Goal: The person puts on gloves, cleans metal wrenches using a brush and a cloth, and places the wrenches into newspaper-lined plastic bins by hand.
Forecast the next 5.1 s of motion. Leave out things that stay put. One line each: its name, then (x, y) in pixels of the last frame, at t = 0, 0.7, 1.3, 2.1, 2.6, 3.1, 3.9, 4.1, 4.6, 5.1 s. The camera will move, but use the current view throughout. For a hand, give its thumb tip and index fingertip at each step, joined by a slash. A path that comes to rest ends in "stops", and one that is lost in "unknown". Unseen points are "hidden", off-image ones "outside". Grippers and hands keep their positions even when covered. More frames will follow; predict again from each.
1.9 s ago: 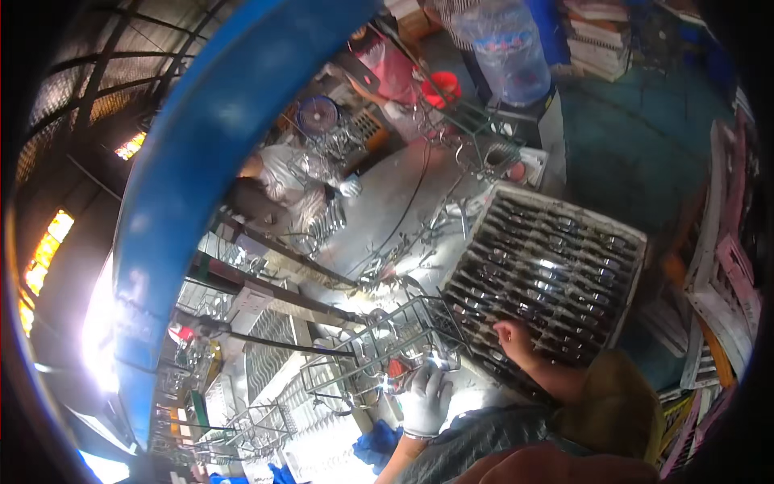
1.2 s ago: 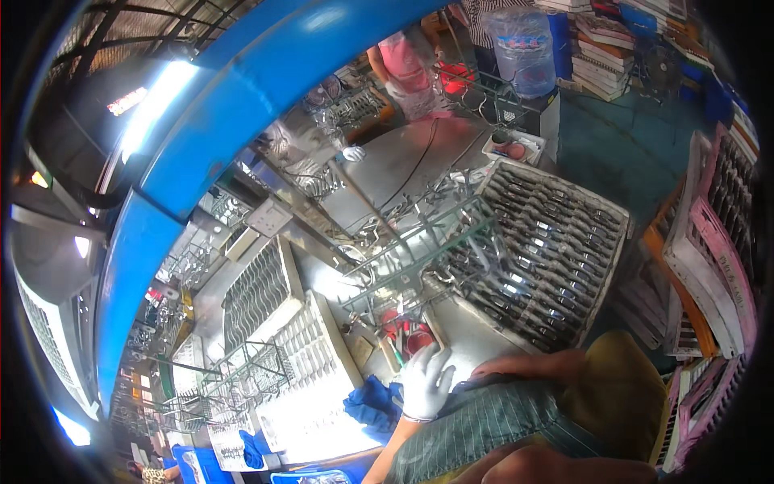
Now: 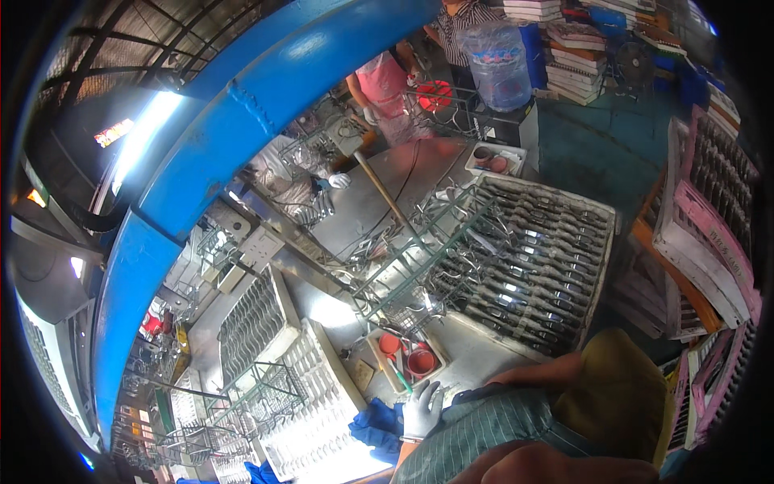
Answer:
left hand: (442, 396)/(437, 385) (442, 398)/(437, 387) (422, 419)/(414, 409) (320, 456)/(332, 458) (339, 453)/(348, 450) (361, 456)/(356, 453) (374, 459)/(373, 457) (376, 458)/(375, 456) stops

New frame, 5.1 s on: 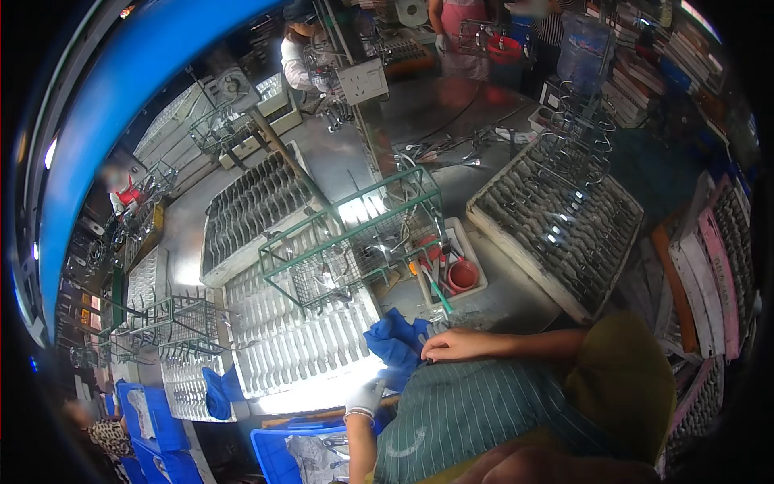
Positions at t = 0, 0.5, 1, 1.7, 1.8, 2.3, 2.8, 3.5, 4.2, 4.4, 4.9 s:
right hand: (430, 357)/(424, 358) (430, 356)/(423, 357) (574, 406)/(564, 407) (607, 464)/(618, 457) (593, 427)/(606, 431) (611, 424)/(607, 435) (633, 413)/(611, 427) (574, 410)/(550, 383) (615, 401)/(603, 395) (643, 423)/(644, 420) (626, 440)/(648, 441)

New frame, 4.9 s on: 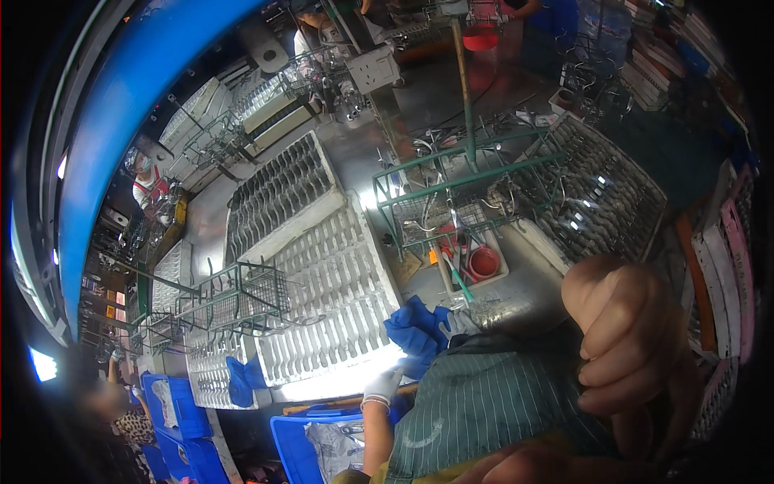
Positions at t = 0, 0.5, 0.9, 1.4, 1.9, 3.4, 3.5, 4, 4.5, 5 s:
right hand: (620, 460)/(638, 469) (628, 448)/(612, 454) (590, 450)/(567, 459) (553, 443)/(522, 424) (439, 385)/(425, 375) (482, 340)/(482, 334) (480, 340)/(480, 333) (492, 333)/(494, 328) stops

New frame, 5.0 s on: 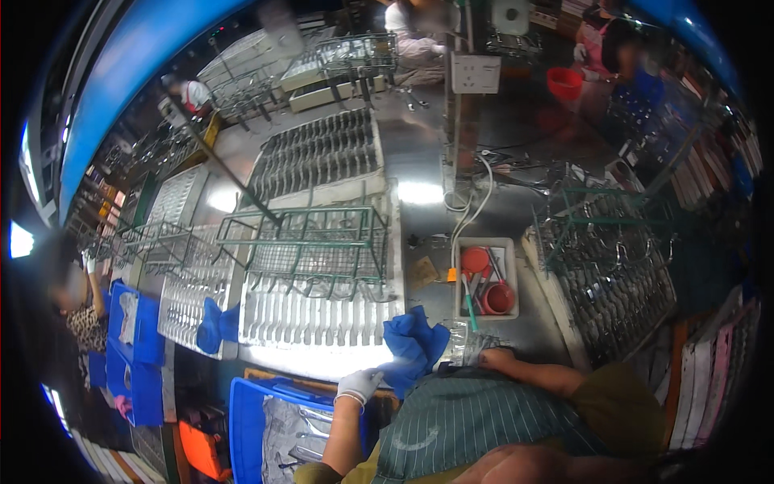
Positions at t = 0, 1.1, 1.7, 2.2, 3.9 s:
left hand: (382, 375)/(377, 372) (384, 375)/(380, 372) (383, 375)/(377, 373) (383, 375)/(378, 373) (213, 114)/(207, 109)

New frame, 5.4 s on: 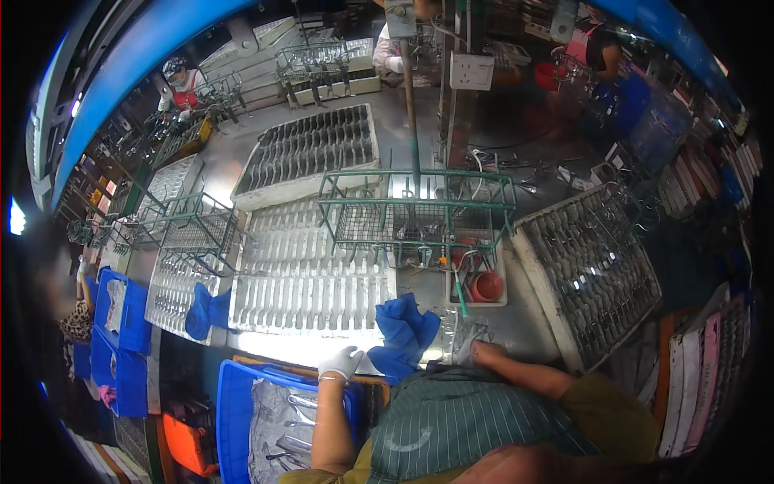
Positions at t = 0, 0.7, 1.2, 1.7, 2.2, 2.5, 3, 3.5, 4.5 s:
left hand: (361, 353)/(353, 350) (391, 353)/(385, 348) (399, 354)/(386, 348) (404, 354)/(397, 350) (404, 344)/(393, 327) (405, 347)/(396, 329) (405, 347)/(397, 330) (401, 348)/(392, 330) (393, 354)/(384, 338)

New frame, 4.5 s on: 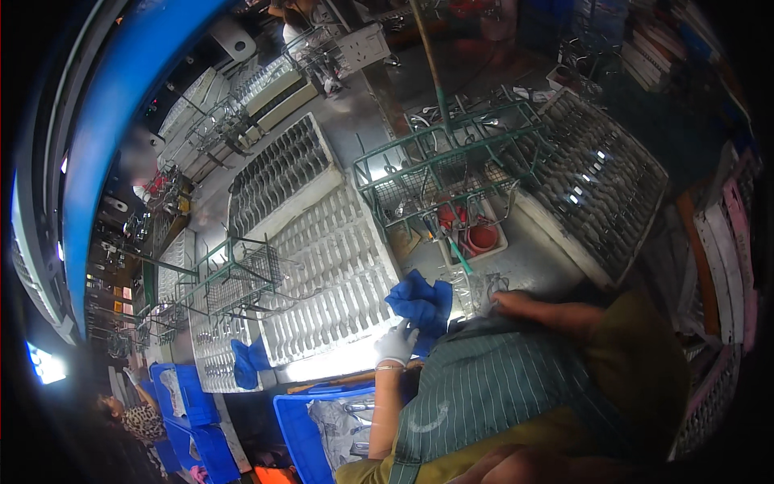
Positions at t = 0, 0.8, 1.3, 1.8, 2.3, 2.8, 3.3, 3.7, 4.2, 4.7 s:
curved chrome wrench: hidden (251, 311) (251, 311) (278, 303) (295, 307) (299, 306) (300, 303) (302, 306) (275, 283) (275, 283)
grey-white work glove: (493, 288) (493, 288) (493, 288) (493, 288) (493, 288) (493, 288) (493, 288) (482, 289) (417, 289) (436, 276)
left hand: (417, 333)/(405, 321) (430, 309)/(423, 306) (330, 324)/(322, 321) (301, 290)/(289, 289) (321, 306)/(320, 305) (323, 307)/(325, 311) (328, 303)/(327, 308) (332, 304)/(318, 309) (388, 300)/(439, 308) (408, 283)/(428, 282)
right hand: (495, 312)/(493, 304) (528, 295)/(521, 295) unknown

